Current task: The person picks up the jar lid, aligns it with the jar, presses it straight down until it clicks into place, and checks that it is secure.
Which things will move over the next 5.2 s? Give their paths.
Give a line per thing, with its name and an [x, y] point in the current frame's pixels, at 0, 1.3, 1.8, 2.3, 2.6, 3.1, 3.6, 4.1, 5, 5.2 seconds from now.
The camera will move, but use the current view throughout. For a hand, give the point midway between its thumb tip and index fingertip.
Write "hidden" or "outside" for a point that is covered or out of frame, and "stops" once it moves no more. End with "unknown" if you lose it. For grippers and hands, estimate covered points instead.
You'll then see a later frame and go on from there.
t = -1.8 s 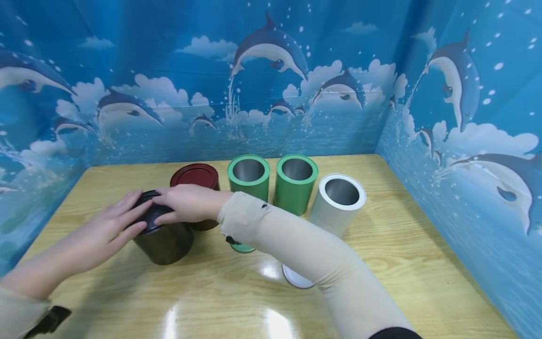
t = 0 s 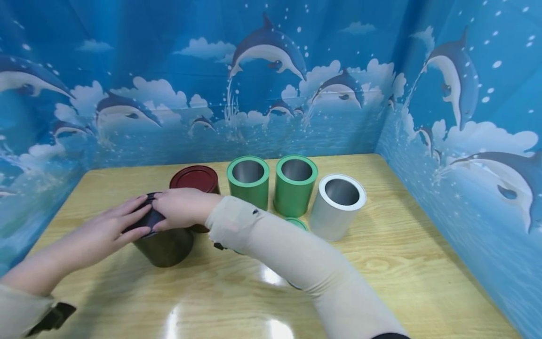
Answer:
left hand: [151, 217] [150, 222] [149, 223] [147, 224] [148, 226] [145, 228] [147, 231] [148, 248] [156, 224] [155, 224]

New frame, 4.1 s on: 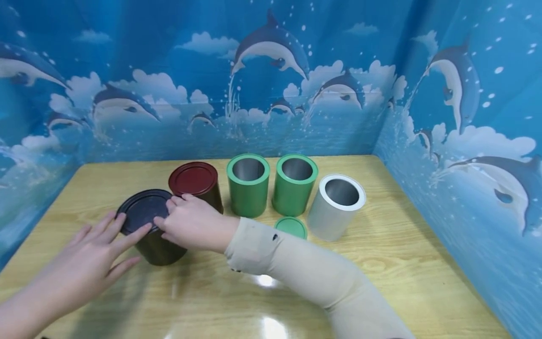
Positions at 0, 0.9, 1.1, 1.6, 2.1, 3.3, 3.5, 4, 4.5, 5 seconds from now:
left hand: [147, 245] [155, 221] [154, 221] [153, 224] [154, 226] [150, 230] [152, 228] [165, 230] [186, 232] [210, 235]
right hand: [158, 230] [152, 224] stops

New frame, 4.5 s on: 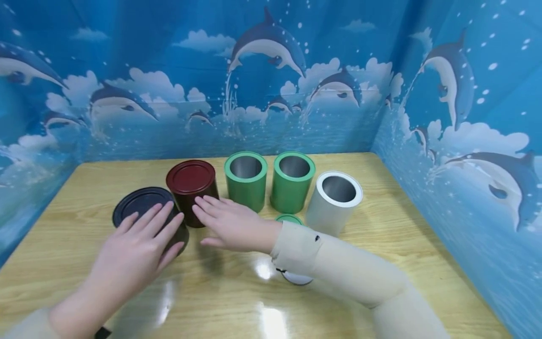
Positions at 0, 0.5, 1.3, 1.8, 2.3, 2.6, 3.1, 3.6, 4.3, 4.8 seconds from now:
green round jar lid: [241, 233] [241, 233] [241, 233] [241, 233] [241, 232] [240, 231] [239, 231] [238, 224] [238, 214] [240, 203]
left hand: [183, 229] [208, 232] [229, 238] [242, 237] [243, 238] [242, 237] [240, 236] [238, 231] [240, 222] [241, 211]

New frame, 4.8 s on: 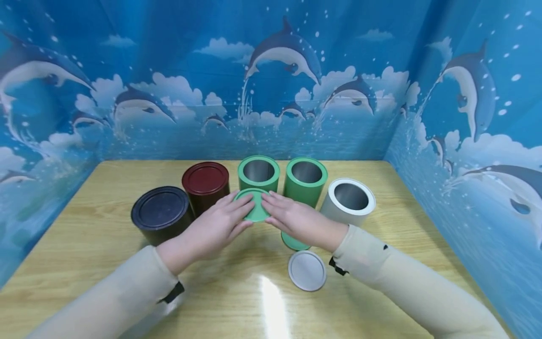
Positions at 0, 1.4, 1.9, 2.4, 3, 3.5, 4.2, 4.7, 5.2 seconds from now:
green round jar lid: [253, 205] [258, 178] [258, 171] [259, 169] [259, 170] [259, 173] stops
left hand: [254, 213] [259, 185] [260, 177] unknown
right hand: [262, 212] [265, 185] [265, 178] [266, 175] [266, 178] [266, 181] [261, 182] [261, 183] [260, 178]

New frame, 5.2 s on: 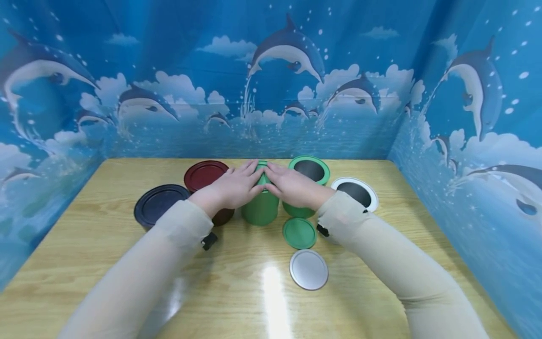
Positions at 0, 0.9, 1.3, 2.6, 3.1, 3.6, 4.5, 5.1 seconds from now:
left hand: [265, 177] [266, 178] [263, 182] [258, 185] [258, 185] [256, 185] [257, 195] [257, 195]

